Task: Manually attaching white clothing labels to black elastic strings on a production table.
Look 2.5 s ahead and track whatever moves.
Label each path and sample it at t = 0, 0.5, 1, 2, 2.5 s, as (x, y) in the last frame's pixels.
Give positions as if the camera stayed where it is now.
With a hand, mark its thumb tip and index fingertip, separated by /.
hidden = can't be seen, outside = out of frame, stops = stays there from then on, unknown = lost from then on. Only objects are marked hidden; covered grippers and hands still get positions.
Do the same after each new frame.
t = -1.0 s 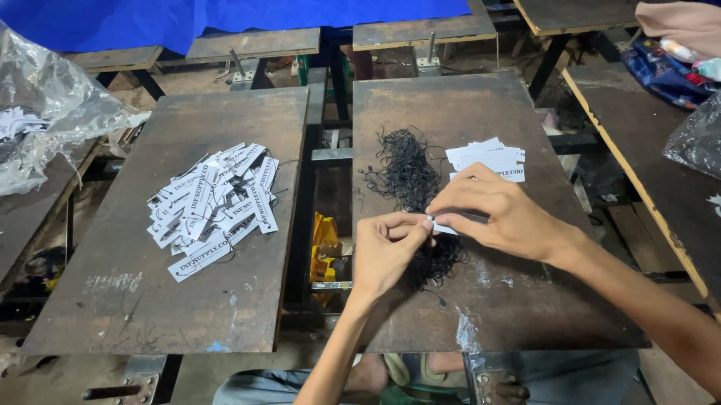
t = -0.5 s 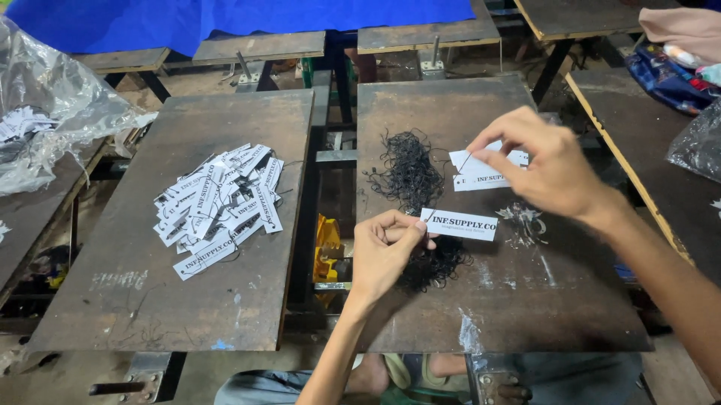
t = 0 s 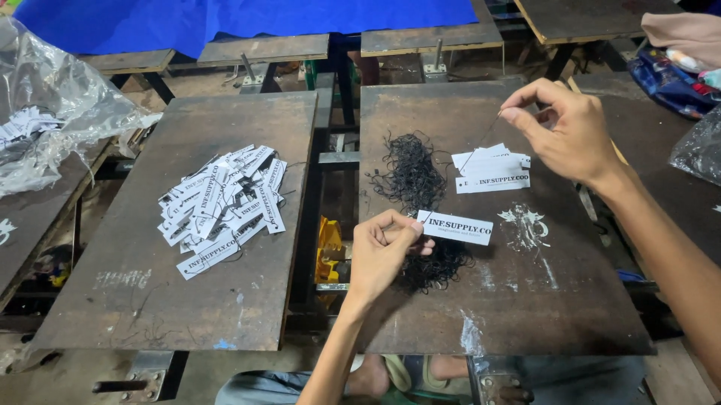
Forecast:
white printed clothing label: (455, 227) (433, 204) (421, 189) (272, 191) (186, 187)
black elastic string: (457, 172) (399, 208) (394, 190) hidden hidden
left hand: (420, 225)/(423, 231) (396, 212)/(401, 207) (393, 193)/(395, 191) (247, 204)/(251, 202) (169, 211)/(171, 212)
right hand: (506, 114)/(506, 112) (488, 165)/(486, 160) (468, 216)/(464, 213) (421, 221)/(416, 210) (441, 213)/(436, 204)

